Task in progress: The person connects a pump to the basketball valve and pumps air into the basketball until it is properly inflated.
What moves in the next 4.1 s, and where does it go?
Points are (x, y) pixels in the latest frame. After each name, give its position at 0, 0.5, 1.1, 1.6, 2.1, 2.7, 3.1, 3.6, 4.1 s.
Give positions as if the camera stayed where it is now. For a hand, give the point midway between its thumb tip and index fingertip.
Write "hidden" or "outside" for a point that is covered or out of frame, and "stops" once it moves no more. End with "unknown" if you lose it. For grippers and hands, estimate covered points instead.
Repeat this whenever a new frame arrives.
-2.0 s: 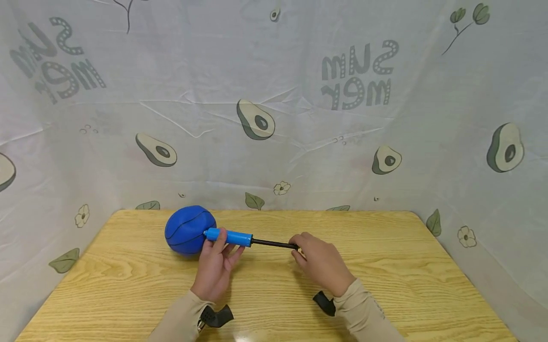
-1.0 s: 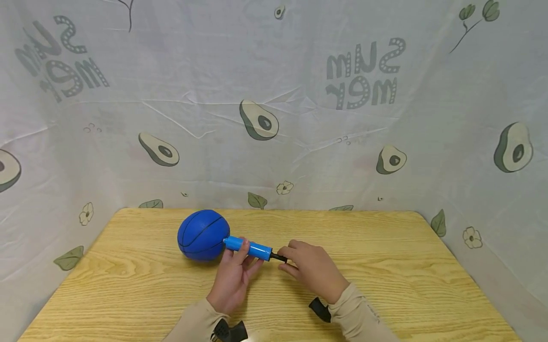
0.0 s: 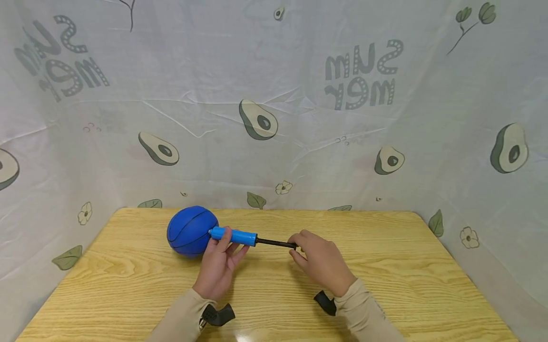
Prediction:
small blue basketball: (193, 231) (187, 228) (196, 232) (204, 236) (199, 237) (186, 231) (190, 232) (204, 238) (199, 238)
blue hand pump with black plunger: (244, 238) (239, 236) (250, 247) (257, 251) (254, 244) (240, 235) (246, 241) (259, 252) (255, 245)
left hand: (233, 229) (227, 227) (244, 236) (252, 239) (246, 233) (228, 227) (238, 232) (254, 241) (247, 236)
right hand: (293, 249) (295, 246) (285, 259) (281, 262) (290, 254) (297, 246) (290, 254) (283, 263) (293, 255)

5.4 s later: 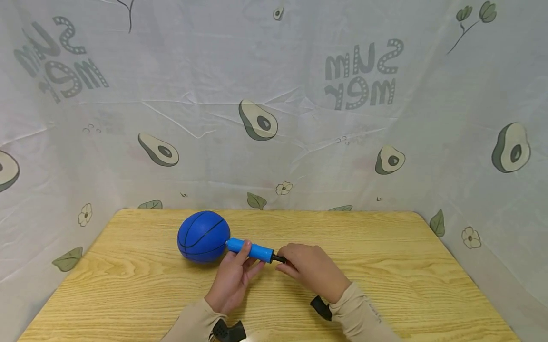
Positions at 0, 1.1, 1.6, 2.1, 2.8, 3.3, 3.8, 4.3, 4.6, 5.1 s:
small blue basketball: (204, 237) (185, 233) (191, 234) (202, 239) (186, 234) (185, 235) (199, 238) (205, 238) (212, 238) (218, 244)
blue hand pump with black plunger: (259, 252) (239, 235) (248, 244) (258, 253) (241, 237) (242, 240) (255, 250) (259, 254) (266, 256) (277, 248)
left hand: (253, 241) (229, 227) (240, 235) (254, 242) (232, 228) (234, 232) (250, 240) (257, 242) (265, 246) (261, 241)
right hand: (283, 265) (298, 246) (290, 257) (283, 265) (299, 249) (293, 252) (283, 263) (281, 262) (280, 262) (292, 250)

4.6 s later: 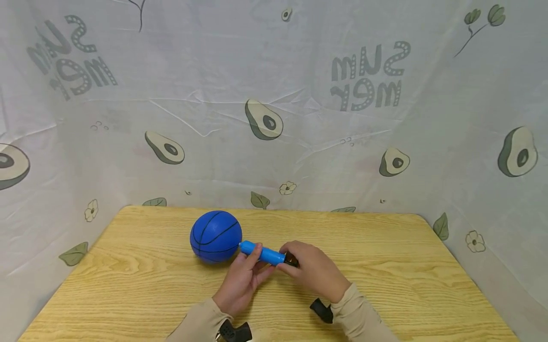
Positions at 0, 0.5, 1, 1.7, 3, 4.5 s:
small blue basketball: (216, 237) (222, 242) (226, 251) (228, 252) (237, 256) (235, 254)
blue hand pump with black plunger: (269, 256) (281, 248) (282, 251) (284, 255) (296, 255) (311, 250)
left hand: (268, 245) (265, 240) (252, 243) (253, 249) (256, 249) (253, 246)
right hand: (283, 261) (295, 249) (295, 253) (293, 257) (307, 256) (325, 250)

